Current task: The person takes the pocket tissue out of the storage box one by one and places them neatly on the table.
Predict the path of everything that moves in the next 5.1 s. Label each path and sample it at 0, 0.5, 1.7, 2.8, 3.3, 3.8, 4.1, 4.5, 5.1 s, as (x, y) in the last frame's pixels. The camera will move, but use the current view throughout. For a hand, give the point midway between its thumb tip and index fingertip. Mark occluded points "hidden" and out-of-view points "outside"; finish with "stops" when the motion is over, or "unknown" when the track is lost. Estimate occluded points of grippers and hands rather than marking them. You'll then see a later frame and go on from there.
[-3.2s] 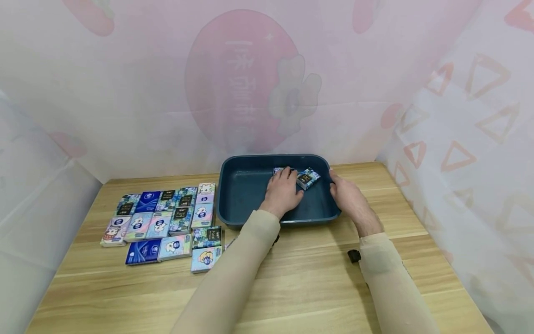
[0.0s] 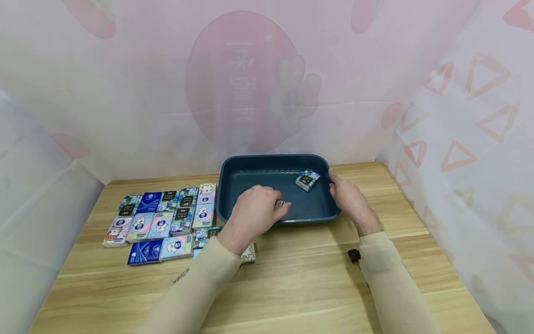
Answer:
blue-green floral tissue pack with black label: (275, 203) (276, 221) hidden hidden hidden (271, 247) stops
left hand: (278, 206) (279, 221) (283, 250) (268, 247) (287, 227) (299, 202) (305, 191) (312, 184) (308, 187)

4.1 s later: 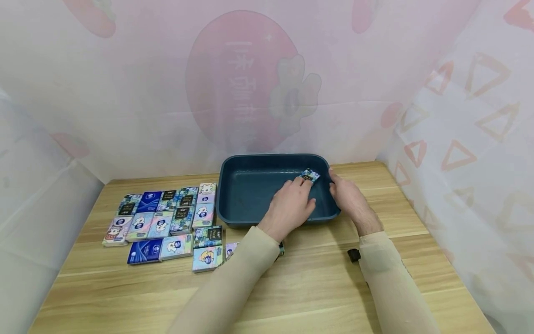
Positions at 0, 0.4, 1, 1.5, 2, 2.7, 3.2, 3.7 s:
blue floral tissue pack with black label: (307, 179) (307, 179) (307, 179) (308, 180) (309, 186) (312, 193) (309, 192) (299, 212)
left hand: (305, 191) (312, 183) (308, 187) (308, 186) (305, 188) (310, 193) (304, 190) (293, 209)

